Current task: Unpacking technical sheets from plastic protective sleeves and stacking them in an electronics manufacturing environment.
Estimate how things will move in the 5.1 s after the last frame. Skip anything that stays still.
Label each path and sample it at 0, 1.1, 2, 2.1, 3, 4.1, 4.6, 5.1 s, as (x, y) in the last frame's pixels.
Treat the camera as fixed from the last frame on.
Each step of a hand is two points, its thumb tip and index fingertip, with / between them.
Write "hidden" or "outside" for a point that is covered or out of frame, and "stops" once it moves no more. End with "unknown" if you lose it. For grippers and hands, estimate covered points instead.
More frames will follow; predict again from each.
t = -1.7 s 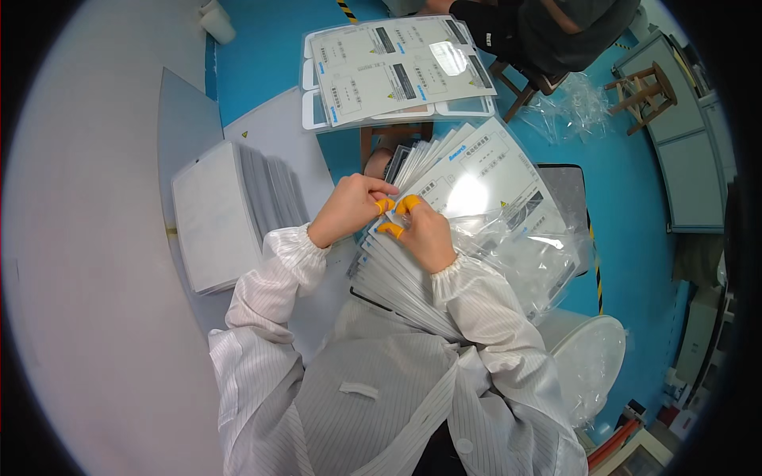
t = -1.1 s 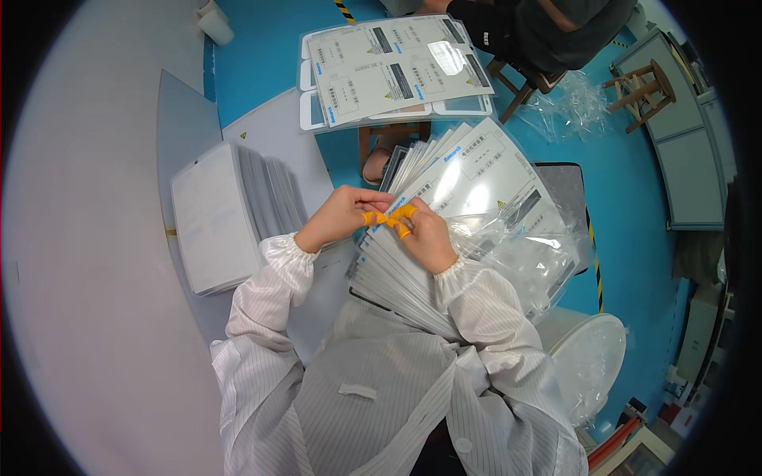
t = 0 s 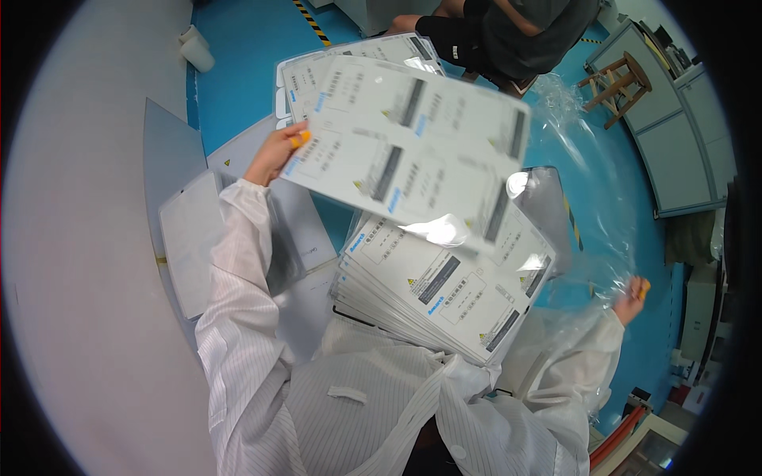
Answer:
white printed label sheet: (407, 149) (364, 89) (364, 89) (364, 89) (364, 89) hidden hidden hidden
white printed label sheet: (452, 264) (440, 234) (439, 233) (440, 232) (433, 235) (371, 87) (364, 86) (364, 86)
white printed label sheet: hidden hidden hidden hidden hidden (450, 249) (443, 236) (443, 235)
bunch of clear plastic film: (589, 214) (504, 251) (480, 255) (489, 258) (516, 250) (610, 268) (517, 246) (490, 244)
left hand: (306, 137)/(310, 126) (342, 242)/(349, 235) (337, 246)/(348, 231) (338, 247)/(350, 234) (349, 231)/(367, 212) (292, 116)/(286, 110) (345, 245)/(350, 237) (342, 244)/(350, 240)
right hand: (645, 284)/(642, 291) (391, 242)/(390, 233) (355, 264)/(364, 251) (361, 254)/(372, 242) (456, 214)/(450, 204) (685, 320)/(685, 301) (398, 244)/(400, 230) (363, 249)/(376, 237)

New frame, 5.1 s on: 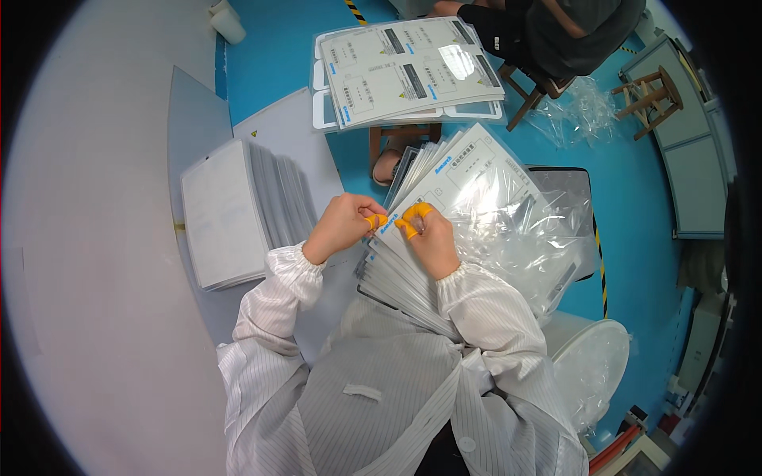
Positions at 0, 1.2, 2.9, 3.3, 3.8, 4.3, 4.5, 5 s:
white printed label sheet: (476, 224) (451, 210) (412, 67) stops
white printed label sheet: hidden hidden (476, 226) (475, 226) (473, 228) (470, 226) (465, 226) (428, 137)
bunch of clear plastic film: (524, 238) (574, 259) (520, 228) (526, 228) (515, 238) (549, 242) (550, 239) (603, 242)
left hand: (375, 222)/(383, 219) (372, 148)/(381, 137) (376, 229)/(387, 210) (373, 230)/(383, 213) (373, 229)/(382, 212) (363, 237)/(381, 210) (373, 217)/(396, 197) (318, 120)/(324, 108)
right hand: (396, 229)/(410, 218) (630, 252)/(621, 257) (384, 254)/(397, 232) (394, 239)/(407, 224) (387, 252)/(395, 242) (516, 202)/(507, 196) (509, 204)/(499, 197) (653, 276)/(649, 282)

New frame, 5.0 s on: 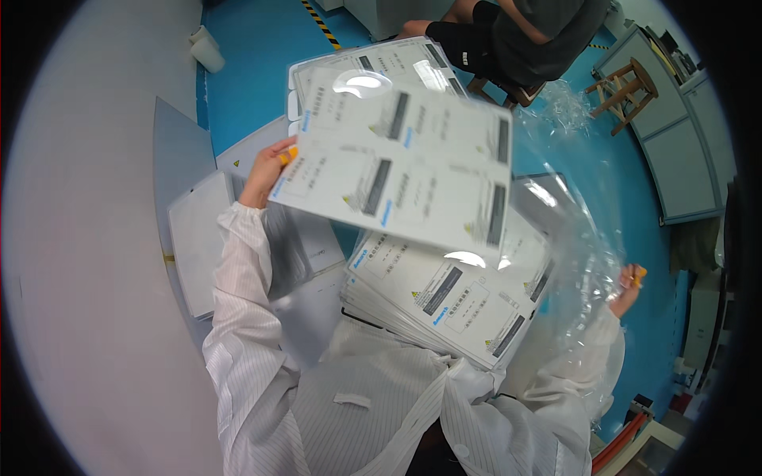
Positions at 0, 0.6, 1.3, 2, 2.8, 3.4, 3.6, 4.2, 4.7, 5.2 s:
white printed label sheet: (399, 161) (376, 95) (381, 97) (379, 91) stops
white printed label sheet: (452, 280) (452, 280) (452, 280) (452, 280) (453, 252) (451, 245) stops
bunch of clear plastic film: (577, 244) (648, 322) (587, 368) (571, 359) stops
left hand: (293, 152)/(298, 139) (300, 116)/(296, 114) (296, 151)/(295, 141) (337, 263)/(346, 248) (350, 255)/(351, 258) (353, 249)/(357, 250) (345, 262)/(361, 247) (347, 255)/(357, 246) (350, 258)/(361, 247) (350, 266)/(359, 247)
right hand: (637, 268)/(633, 274) (665, 386)/(670, 382) (528, 389)/(537, 377) (528, 387)/(526, 381) (441, 250)/(438, 237) (425, 243)/(417, 231) (425, 241)/(419, 229) (416, 243)/(415, 230) (382, 256)/(381, 244) (368, 272)/(361, 249)

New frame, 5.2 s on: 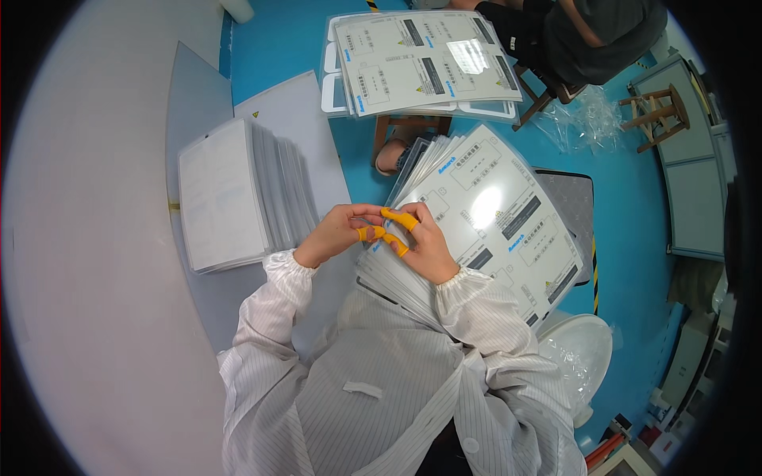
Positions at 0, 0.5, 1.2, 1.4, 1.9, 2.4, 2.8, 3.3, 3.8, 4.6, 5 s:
white printed label sheet: (480, 226) (480, 225) (482, 226) (482, 225) (481, 230) (489, 230) (467, 222) (407, 200) (432, 58) (427, 54) (427, 54)
white printed label sheet: hidden hidden hidden hidden hidden hidden hidden (477, 239) (477, 239) (477, 239) (477, 223)
bunch of clear plastic film: hidden (411, 207) (429, 208) (431, 208) (472, 215) (480, 225) (594, 290) (598, 317) (631, 326) (550, 269) (529, 243)
left hand: (375, 233)/(387, 214) (371, 226)/(382, 208) (381, 212)/(393, 213) (382, 214)/(394, 210) (375, 223)/(390, 212) (407, 211)/(428, 185) (353, 207)/(360, 190) (303, 217)/(307, 199) (348, 85)/(346, 73) (379, 181)/(384, 175) (361, 213)/(368, 207)
right hand: (393, 242)/(390, 216) (391, 244)/(393, 222) (391, 235)/(396, 220) (398, 228)/(403, 217) (537, 213)/(533, 207) (519, 218)/(517, 216) (650, 323)/(645, 326) (653, 358)/(649, 356) (677, 376)/(679, 366) (554, 255)/(536, 234) (432, 207)/(428, 206)

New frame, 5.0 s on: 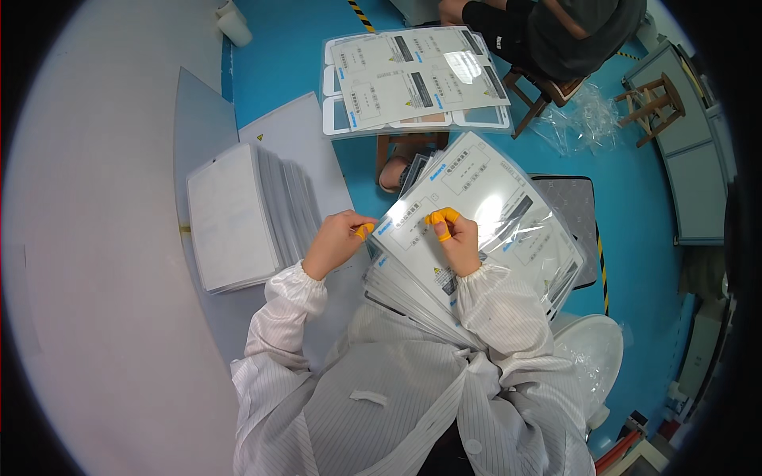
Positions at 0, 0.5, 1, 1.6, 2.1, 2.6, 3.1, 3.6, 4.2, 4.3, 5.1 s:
white printed label sheet: (479, 232) (486, 235) (484, 234) (480, 237) (496, 239) (450, 86) (430, 71) stops
bunch of clear plastic film: (530, 248) (511, 255) (515, 255) (523, 259) (536, 258) (630, 277) (617, 294) (524, 255) (504, 251) stops
left hand: (366, 229)/(372, 223) (384, 238)/(390, 234) (383, 239)/(386, 235) (370, 249)/(384, 231) (422, 213)/(434, 199) (342, 105)/(345, 96) (349, 107)/(345, 97) (376, 245)/(384, 230) (374, 267)/(400, 232) (375, 262)/(398, 232) (393, 241)/(400, 234)
right hand: (433, 219)/(429, 219) (391, 259)/(405, 250) (403, 244)/(419, 234) (479, 222)/(478, 213) (527, 231)/(521, 222) (664, 357)/(659, 359) (682, 350)/(674, 339) (423, 254)/(421, 244) (404, 264)/(412, 251) (405, 264)/(413, 252) (397, 272)/(408, 249)

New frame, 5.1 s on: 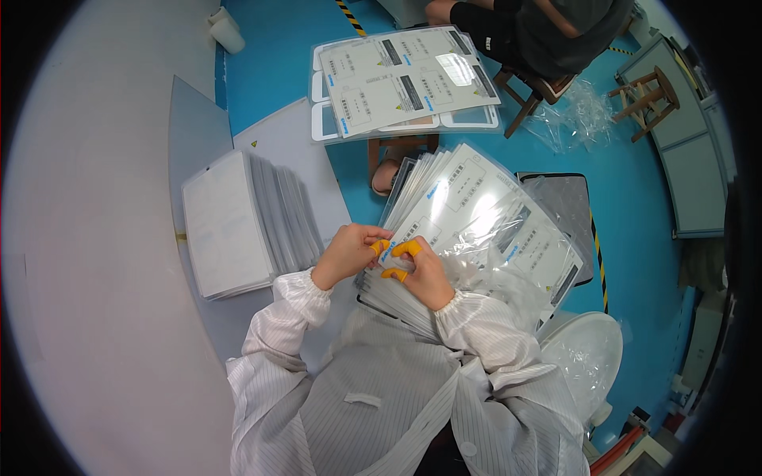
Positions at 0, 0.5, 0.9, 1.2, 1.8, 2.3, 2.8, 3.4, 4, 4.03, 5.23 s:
white printed label sheet: (479, 246) (477, 245) (476, 247) (477, 247) (480, 247) (446, 179) (408, 76) (404, 69) (406, 76) stops
bunch of clear plastic film: (494, 256) (496, 256) (493, 255) (495, 254) (524, 257) (616, 250) (622, 291) (604, 316) (579, 292) (575, 285) (524, 286)
left hand: (383, 245)/(391, 238) (383, 249)/(389, 241) (383, 247)/(389, 240) (377, 256)/(392, 242) (400, 245)/(413, 228) (330, 154)/(343, 145) (328, 106)/(327, 95) (324, 104)/(324, 90) (357, 165)/(358, 157) (359, 184)/(360, 175) (386, 247)/(397, 238)
right hand: (389, 276)/(399, 253) (397, 265)/(406, 249) (393, 274)/(396, 261) (398, 269)/(401, 261) (490, 230)/(485, 224) (669, 318)/(666, 319) (677, 348)/(672, 348) (657, 309)/(662, 290) (515, 271)/(521, 255) (497, 264)/(503, 252) (396, 270)/(403, 258)

